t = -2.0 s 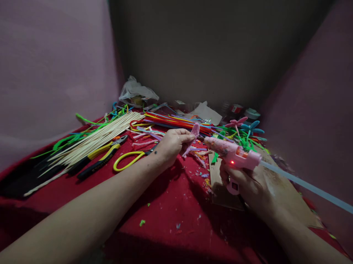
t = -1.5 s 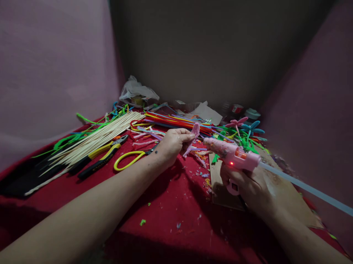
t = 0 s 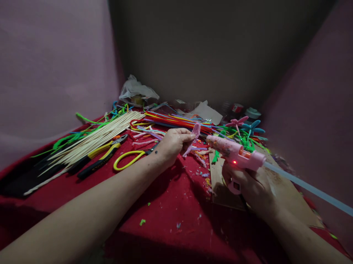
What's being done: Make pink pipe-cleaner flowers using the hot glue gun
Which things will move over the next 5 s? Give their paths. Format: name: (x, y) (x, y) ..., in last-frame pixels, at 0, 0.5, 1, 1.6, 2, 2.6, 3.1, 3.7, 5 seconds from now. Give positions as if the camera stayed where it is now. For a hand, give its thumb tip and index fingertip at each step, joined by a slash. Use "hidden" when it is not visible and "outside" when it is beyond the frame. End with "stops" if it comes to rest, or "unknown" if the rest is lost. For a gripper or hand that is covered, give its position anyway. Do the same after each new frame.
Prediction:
pink hot glue gun: (238, 155) (235, 156) (238, 153) (238, 153) (237, 154) (238, 155) (242, 152) (258, 150) (248, 140)
pink pipe-cleaner petal: (196, 131) (196, 131) (196, 132) (196, 132) (196, 132) (196, 132) (197, 131) (205, 131) (250, 190)
left hand: (196, 137)/(194, 141) (195, 137)/(193, 140) (195, 138)/(193, 141) (195, 137)/(194, 141) (196, 137)/(193, 141) (195, 137)/(193, 141) (197, 138)/(194, 141) (207, 137)/(204, 140) (256, 202)/(256, 192)
right hand: (227, 166)/(232, 181) (225, 167)/(230, 182) (227, 165)/(228, 175) (228, 165)/(226, 172) (226, 166)/(229, 178) (228, 165)/(231, 180) (230, 163)/(225, 167) (246, 160)/(241, 151) (247, 157)/(246, 151)

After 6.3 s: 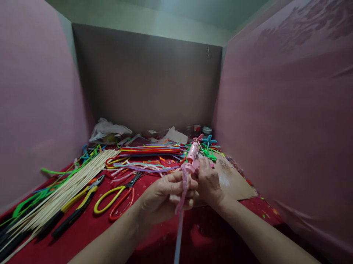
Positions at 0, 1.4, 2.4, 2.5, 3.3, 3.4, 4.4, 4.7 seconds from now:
pink hot glue gun: (192, 156) (227, 169) (227, 175) stops
pink pipe-cleaner petal: (185, 183) (177, 158) (169, 159) (168, 159) (170, 162) stops
left hand: (189, 188)/(188, 186) (179, 164)/(180, 162) (171, 164)/(171, 164) (172, 164)/(171, 165) (172, 167)/(171, 169) stops
right hand: (196, 170)/(196, 162) (230, 174)/(230, 168) (201, 163)/(198, 166) (199, 159)/(195, 161) (203, 159)/(206, 160) (202, 160)/(205, 160) (201, 161)/(201, 161) (204, 154)/(206, 155)

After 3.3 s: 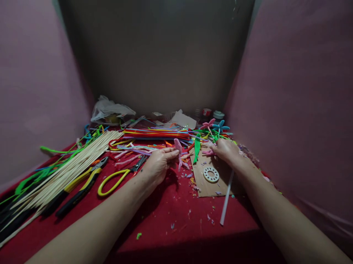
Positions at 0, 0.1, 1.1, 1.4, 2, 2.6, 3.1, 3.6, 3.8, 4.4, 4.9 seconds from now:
pink pipe-cleaner petal: hidden hidden hidden (215, 135) (190, 144) (188, 143) (187, 145) (186, 147) stops
right hand: (213, 146)/(216, 147) (212, 146)/(215, 147) (211, 148)/(211, 148) (216, 141)/(218, 141) (190, 155)/(190, 149) (187, 148)/(186, 151) (186, 149)/(185, 152) (186, 150)/(182, 150) (186, 150)/(182, 151) (187, 153)/(180, 153) (186, 154)/(178, 149)

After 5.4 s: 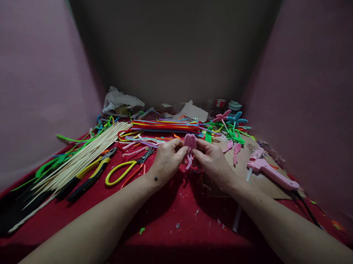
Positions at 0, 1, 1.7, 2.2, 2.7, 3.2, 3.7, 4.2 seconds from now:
pink pipe-cleaner petal: (188, 142) (189, 142) (187, 146) (190, 147) stops
pink pipe-cleaner petal: (193, 142) (194, 142) (191, 145) (194, 147) stops
left hand: (188, 148)/(188, 154) (189, 147)/(189, 152) (184, 142)/(184, 142) (187, 144)/(192, 141) (184, 143)/(190, 143) stops
right hand: (191, 150)/(183, 142) (187, 154)/(187, 155) (192, 157)/(187, 161) (192, 156)/(186, 161) (192, 159)/(194, 164) (190, 160)/(194, 165) (188, 156)/(186, 160) (189, 154)/(188, 162)

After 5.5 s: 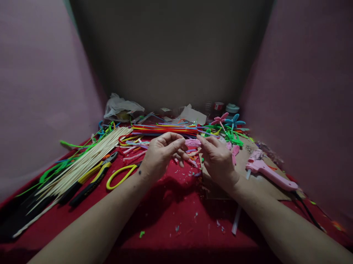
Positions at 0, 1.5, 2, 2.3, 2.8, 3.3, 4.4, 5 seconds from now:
pink pipe-cleaner petal: (192, 144) (193, 139) (189, 143) (187, 146) (189, 148) (189, 148) (186, 151) (187, 152)
pink pipe-cleaner petal: (195, 142) (198, 139) (193, 142) (192, 146) (193, 147) (193, 148) (190, 151) (190, 151)
left hand: (186, 141)/(185, 142) (184, 140)/(181, 135) (190, 146)/(187, 147) (189, 150)/(189, 152) (190, 150)/(188, 149) (190, 152)/(190, 155) (185, 144)/(186, 145) (185, 147)/(187, 146)
right hand: (205, 147)/(194, 136) (196, 145)/(196, 156) (191, 152)/(196, 149) (189, 152)/(194, 152) (191, 149)/(194, 152) (191, 150)/(193, 153) (188, 159)/(190, 167) (190, 161)/(192, 170)

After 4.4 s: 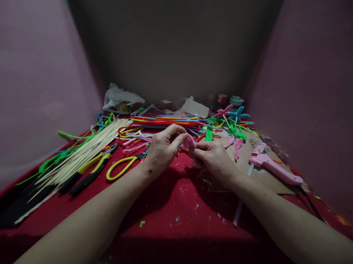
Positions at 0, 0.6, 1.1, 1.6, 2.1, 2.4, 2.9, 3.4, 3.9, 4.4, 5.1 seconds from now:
pink pipe-cleaner petal: (187, 143) (189, 143) (187, 146) (188, 142) (198, 131) (196, 133) (199, 127) (189, 144) (186, 146) (192, 138) (190, 138)
pink pipe-cleaner petal: (191, 142) (192, 143) (191, 145) (192, 142) (203, 132) (202, 133) (204, 127) (192, 141) (188, 142) (196, 137) (196, 139)
left hand: (186, 135)/(187, 137) (187, 139)/(189, 138) (184, 140)/(188, 142) (184, 132)/(183, 131) (183, 137)/(184, 140) (185, 142)/(185, 143) (186, 149)/(187, 149) (183, 148)/(184, 149) (181, 150)/(184, 149) (188, 148)/(188, 150) (189, 142)/(188, 144)
right hand: (189, 151)/(191, 159) (191, 153)/(193, 162) (190, 155)/(195, 164) (191, 150)/(195, 158) (195, 141)/(191, 143) (196, 143)/(190, 142) (200, 139)/(192, 138) (203, 139)/(194, 135) (207, 140)/(193, 137) (200, 141)/(192, 142) (191, 150)/(197, 144)

